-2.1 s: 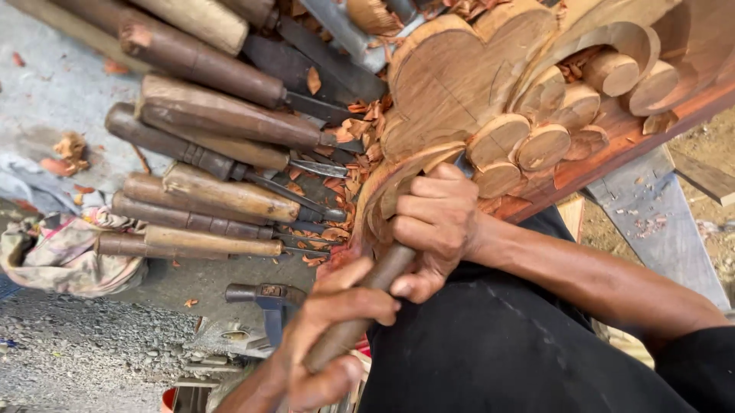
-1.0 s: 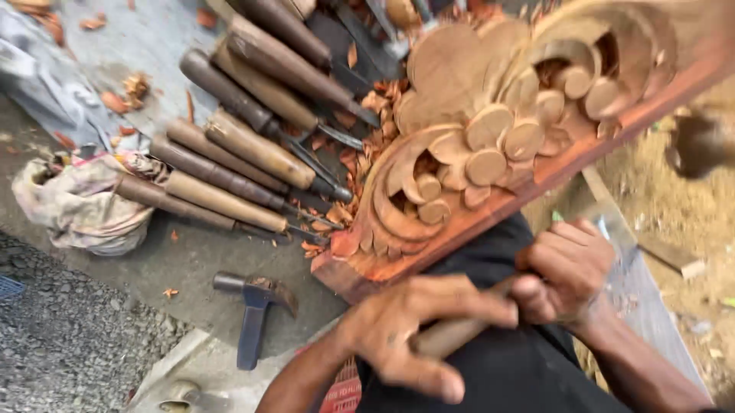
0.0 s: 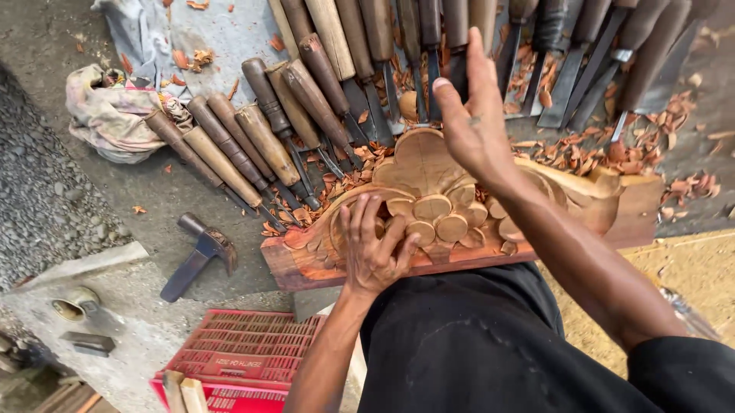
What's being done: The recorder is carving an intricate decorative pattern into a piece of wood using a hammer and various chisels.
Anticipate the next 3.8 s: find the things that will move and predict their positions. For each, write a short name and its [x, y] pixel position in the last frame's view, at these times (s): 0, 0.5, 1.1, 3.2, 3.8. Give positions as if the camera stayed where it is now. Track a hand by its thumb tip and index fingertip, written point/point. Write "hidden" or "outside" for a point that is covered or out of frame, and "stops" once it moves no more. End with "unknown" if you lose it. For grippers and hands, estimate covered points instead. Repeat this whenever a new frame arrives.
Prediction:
claw hammer with dark handle: [200, 255] [200, 255] [200, 255] [158, 266] [253, 266]
narrow gouge with dark wooden handle: [516, 23] [516, 23] outside hidden [529, 180]
left hand: [417, 232]/[406, 215] [414, 221]/[408, 206] [369, 222]/[370, 213] [174, 240]/[177, 235] [303, 255]/[264, 227]
right hand: [447, 86]/[486, 29] [506, 55]/[521, 36] [531, 29]/[539, 9] unknown

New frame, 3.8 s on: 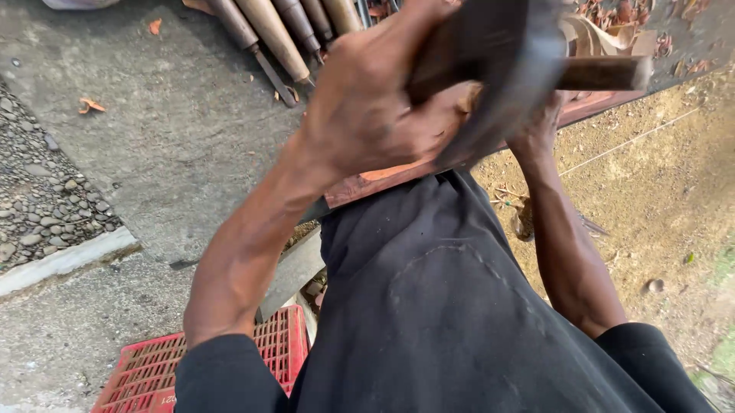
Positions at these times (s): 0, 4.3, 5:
claw hammer with dark handle: [471, 63] [585, 105] [200, 212]
narrow gouge with dark wooden handle: [586, 73] [433, 61] [577, 155]
left hand: [459, 95]/[455, 24] [557, 94]/[570, 56] [230, 204]/[203, 200]
right hand: [506, 79]/[525, 66] [469, 131]/[494, 102] [537, 155]/[543, 146]

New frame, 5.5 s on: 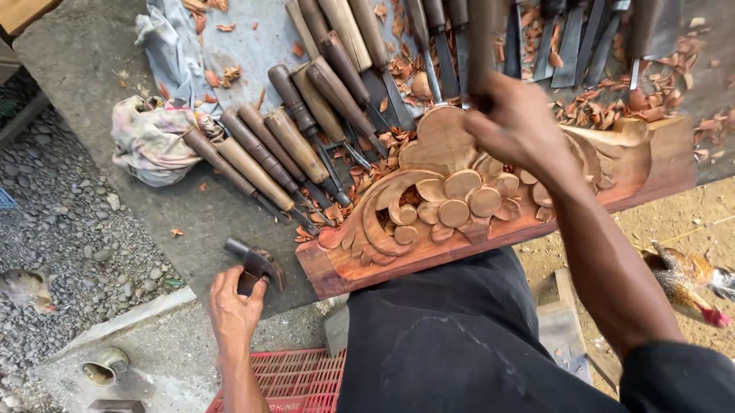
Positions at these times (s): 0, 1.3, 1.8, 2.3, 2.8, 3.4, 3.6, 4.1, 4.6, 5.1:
wide gouge with brown wooden handle: hidden hidden [383, 255] [389, 233] [390, 217] [384, 227] [380, 234] [381, 220] [387, 216] [386, 204]
left hand: [263, 281]/[242, 267] [294, 243]/[286, 213] [377, 281]/[377, 249] [378, 255]/[382, 232] [377, 238]/[384, 219] [363, 253]/[374, 231] [358, 260]/[370, 238] [363, 244]/[374, 226] [370, 240]/[378, 224] [369, 214]/[381, 203]

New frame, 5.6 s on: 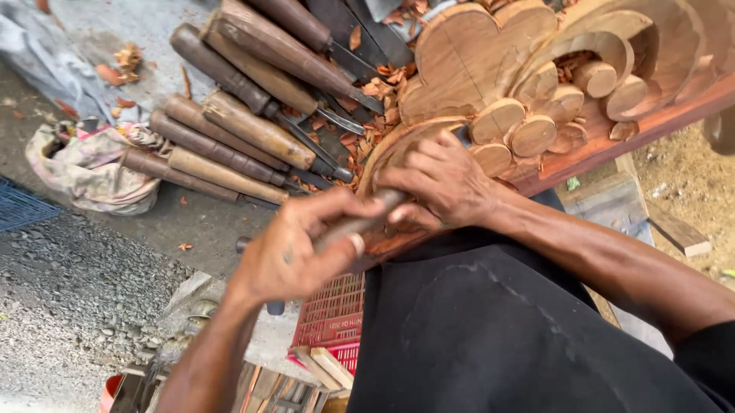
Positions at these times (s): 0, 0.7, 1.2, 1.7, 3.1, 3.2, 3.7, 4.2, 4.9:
wide gouge with brown wooden handle: [388, 204] [395, 222] [400, 213] [397, 209] [527, 275] [532, 278] [536, 285] [531, 284] [598, 250]
left hand: [355, 246]/[377, 218] [375, 264]/[386, 230] [376, 255]/[391, 225] [370, 259]/[385, 224] [468, 199]/[466, 162] [471, 196]/[472, 152] [468, 178]/[460, 134] [473, 155]/[477, 122] [453, 174]/[445, 159]
right hand: [391, 228]/[384, 187] [402, 234]/[394, 197] [405, 229]/[399, 193] [391, 242]/[391, 189] [514, 290]/[528, 261] [520, 291]/[534, 264] [522, 295]/[538, 272] [521, 295]/[536, 272] [595, 266]/[602, 232]

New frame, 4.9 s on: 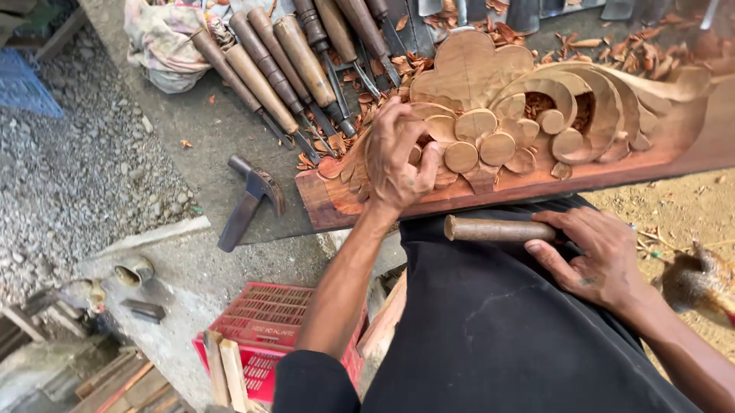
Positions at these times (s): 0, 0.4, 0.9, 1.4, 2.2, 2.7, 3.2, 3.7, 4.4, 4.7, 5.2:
wide gouge with brown wooden handle: [534, 232] [552, 227] [549, 215] [410, 200] [377, 169] [380, 154] [383, 156] [382, 171] [384, 169] [392, 156] [394, 150]
left hand: [440, 158]/[437, 143] [444, 170]/[436, 149] [452, 170]/[440, 152] [391, 228]/[398, 203] [356, 186]/[360, 167] [356, 167]/[364, 149] [358, 169]/[364, 151] [359, 191]/[363, 172] [361, 185]/[367, 167] [364, 172]/[371, 154] [367, 153]/[376, 137]
right hand: [530, 245]/[539, 217] [551, 242]/[556, 212] [547, 231]/[559, 202] [410, 221]/[420, 184] [375, 199]/[396, 160] [372, 182]/[399, 151] [373, 187]/[402, 153] [376, 201]/[400, 165] [376, 200]/[404, 165] [377, 190]/[408, 159] [375, 183]/[413, 157]

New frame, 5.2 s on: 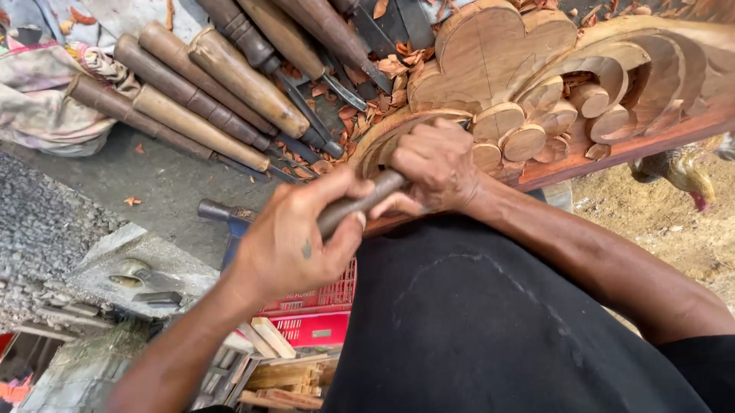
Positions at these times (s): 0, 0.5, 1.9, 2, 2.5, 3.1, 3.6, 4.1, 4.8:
claw hammer with dark handle: [235, 229] [235, 229] [235, 229] [235, 229] [235, 229] [235, 229] [235, 229] [235, 229] [252, 222]
wide gouge with brown wooden handle: [388, 184] [467, 259] [590, 242] [589, 238] [571, 249] [478, 247] [462, 241] [450, 249] [351, 289]
left hand: [357, 217]/[364, 189] [394, 223]/[403, 201] [427, 166]/[415, 144] [425, 175]/[411, 143] [433, 164]/[420, 141] [379, 170]/[319, 133] [375, 164]/[335, 129] [360, 173]/[335, 141] [268, 227]/[240, 210]
right hand: [369, 215]/[411, 172] [453, 286]/[478, 244] [572, 264]/[600, 225] [573, 265]/[601, 227] [556, 270]/[578, 235] [465, 265]/[487, 237] [452, 258]/[475, 237] [440, 268]/[460, 242] [343, 309]/[345, 272]

